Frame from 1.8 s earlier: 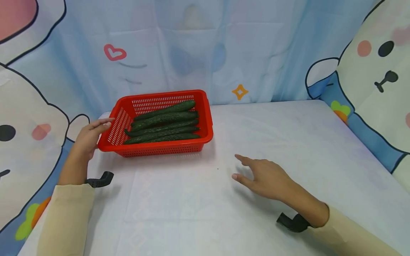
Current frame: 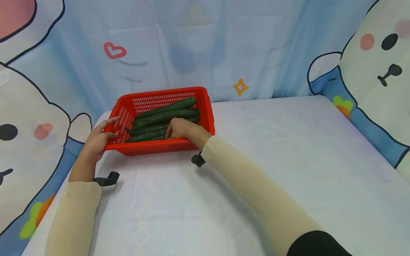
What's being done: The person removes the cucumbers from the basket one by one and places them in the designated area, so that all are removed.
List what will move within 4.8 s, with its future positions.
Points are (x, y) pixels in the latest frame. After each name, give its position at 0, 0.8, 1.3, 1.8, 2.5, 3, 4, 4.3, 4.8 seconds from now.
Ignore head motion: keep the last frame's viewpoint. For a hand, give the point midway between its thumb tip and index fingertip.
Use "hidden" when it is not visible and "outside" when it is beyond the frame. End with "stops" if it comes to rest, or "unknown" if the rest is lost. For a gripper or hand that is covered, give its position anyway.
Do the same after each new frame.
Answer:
dark green cucumber: (160, 138) (160, 138) (160, 138) (160, 137) (159, 133) (151, 131) (209, 97) (228, 94) (246, 99)
right hand: (180, 140) (180, 142) (179, 140) (177, 137) (174, 132) (175, 129) (235, 98) (249, 93) (262, 98)

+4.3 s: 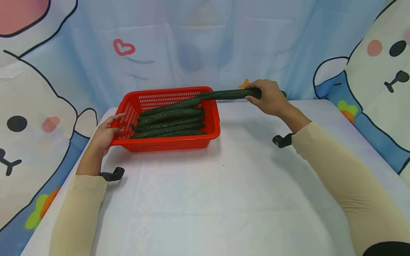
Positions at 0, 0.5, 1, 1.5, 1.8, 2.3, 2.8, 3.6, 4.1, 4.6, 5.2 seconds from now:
dark green cucumber: (240, 94) (255, 99) (251, 106) (250, 109) stops
right hand: (256, 94) (268, 99) (263, 105) (262, 109) (261, 109) (256, 107) (222, 103) (185, 131) (186, 133) (186, 134) (187, 136)

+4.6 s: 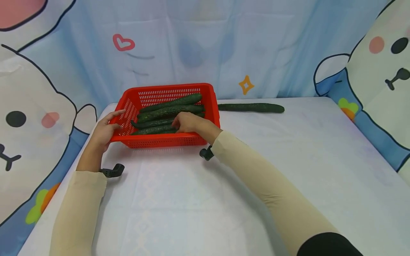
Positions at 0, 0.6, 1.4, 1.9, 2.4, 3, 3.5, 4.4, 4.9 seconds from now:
dark green cucumber: (165, 128) (166, 129) (166, 129) (166, 129) (166, 130) (167, 129) (167, 126) (167, 121) (187, 115)
right hand: (186, 131) (187, 133) (189, 135) (189, 136) (188, 136) (183, 128) (181, 125) (192, 117) (223, 110)

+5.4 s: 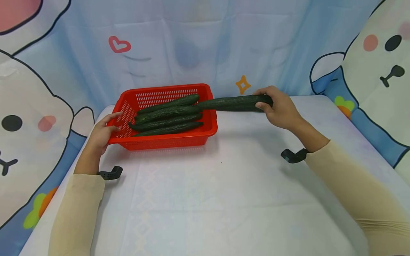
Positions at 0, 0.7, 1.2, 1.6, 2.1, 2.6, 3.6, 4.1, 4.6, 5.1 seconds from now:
dark green cucumber: (238, 101) (252, 107) (249, 108) stops
right hand: (265, 100) (274, 106) (264, 107) (264, 109) (263, 110) (262, 106) (185, 126) (180, 128) (184, 131) (188, 132)

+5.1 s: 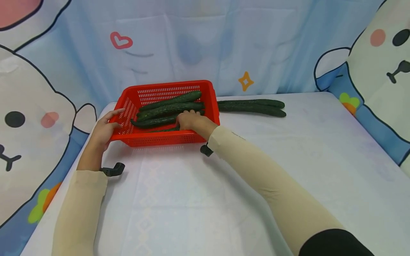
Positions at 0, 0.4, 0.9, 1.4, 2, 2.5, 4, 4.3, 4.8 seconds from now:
dark green cucumber: (170, 129) (177, 129) (178, 129) (175, 128) (173, 126) (171, 122) (192, 106) (219, 101) (255, 103)
right hand: (190, 129) (193, 131) (195, 129) (194, 130) (190, 123) (186, 119) (222, 103) (248, 101) (283, 102)

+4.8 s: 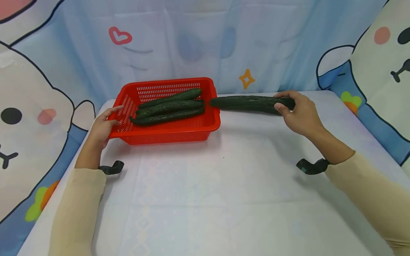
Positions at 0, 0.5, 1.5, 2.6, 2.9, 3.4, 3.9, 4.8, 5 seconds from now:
dark green cucumber: (256, 102) (260, 111) (254, 110) (253, 114) stops
right hand: (284, 101) (284, 109) (271, 108) (270, 114) (270, 114) (243, 96) (202, 113) (197, 119) (198, 121)

